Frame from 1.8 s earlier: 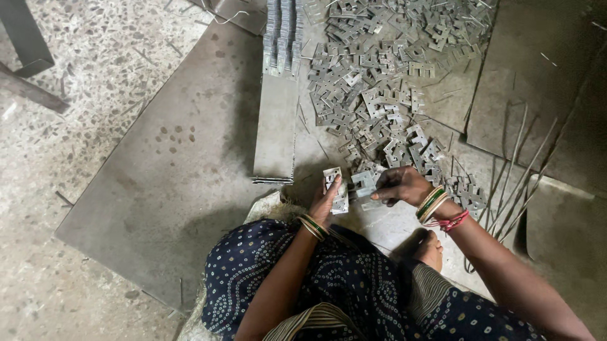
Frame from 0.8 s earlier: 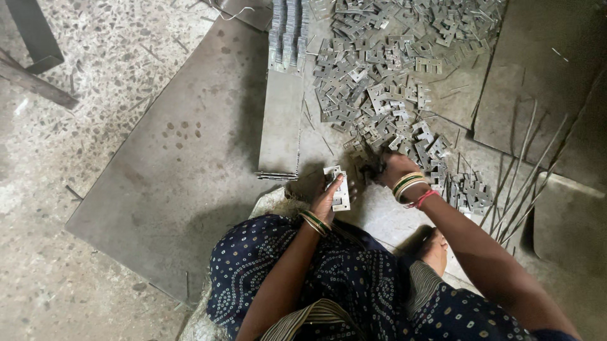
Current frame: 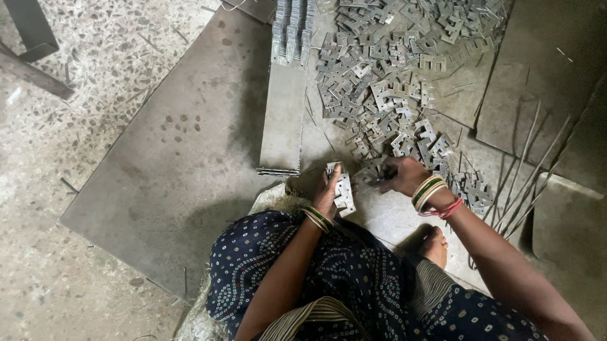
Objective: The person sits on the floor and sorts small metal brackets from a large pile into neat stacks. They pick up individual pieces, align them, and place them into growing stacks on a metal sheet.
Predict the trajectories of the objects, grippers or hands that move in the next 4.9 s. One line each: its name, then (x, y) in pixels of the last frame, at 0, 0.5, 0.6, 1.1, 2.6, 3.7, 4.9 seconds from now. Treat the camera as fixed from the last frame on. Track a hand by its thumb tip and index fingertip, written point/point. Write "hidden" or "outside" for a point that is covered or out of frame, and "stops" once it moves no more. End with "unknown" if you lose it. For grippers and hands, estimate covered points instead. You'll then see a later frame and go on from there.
left hand: (338, 164)/(342, 165) (335, 165)/(334, 165) (336, 162)/(341, 166) (334, 163)/(345, 164) (351, 177)/(337, 169) (344, 171)/(354, 177) (348, 172)/(356, 176)
right hand: (374, 184)/(382, 166) (386, 167)/(381, 162) (387, 171)/(388, 170) (411, 158)/(422, 150) (414, 155)/(412, 142) (390, 167)/(401, 148) (399, 177)/(404, 157)

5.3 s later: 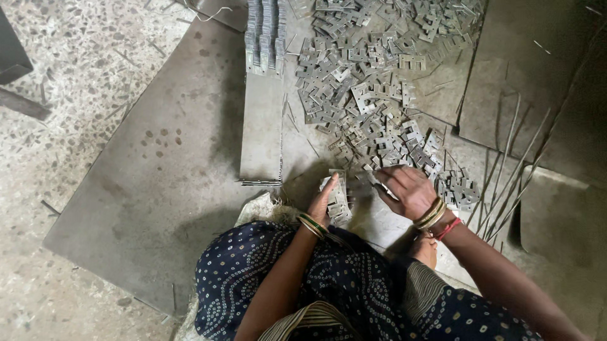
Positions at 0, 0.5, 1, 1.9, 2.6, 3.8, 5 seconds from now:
left hand: (337, 172)/(343, 173) (335, 175)/(345, 178) (335, 175)/(339, 175) (340, 180)/(346, 176) (333, 177)/(342, 175) (332, 174)/(338, 171) (325, 176)/(337, 183)
right hand: (383, 180)/(381, 166) (397, 203)/(387, 172) (400, 196)/(395, 181) (382, 183)/(374, 164) (380, 194)/(369, 173) (365, 189)/(373, 172) (385, 196)/(386, 186)

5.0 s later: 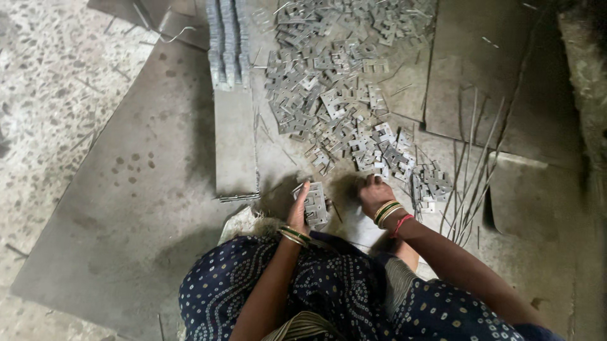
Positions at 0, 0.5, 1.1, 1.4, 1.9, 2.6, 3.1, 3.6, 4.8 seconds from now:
small bunch of metal brackets: hidden (386, 164) (381, 176) (377, 177) (376, 160) (378, 160) (372, 164) (333, 187) hidden
left hand: (305, 184)/(318, 189) (305, 188)/(313, 189) (314, 195)/(322, 192) (315, 193)/(317, 188) (316, 194)/(321, 192) (318, 197)/(324, 194) (316, 197)/(320, 195) (304, 189)/(320, 190) (291, 185)/(310, 185)
right hand: (366, 197)/(366, 186) (371, 171)/(379, 165) (373, 182)/(385, 164) (363, 186)/(370, 175) (362, 160)/(378, 149) (385, 165)/(377, 146) (383, 168)/(386, 165) (335, 193)/(334, 188) (361, 184)/(359, 166)

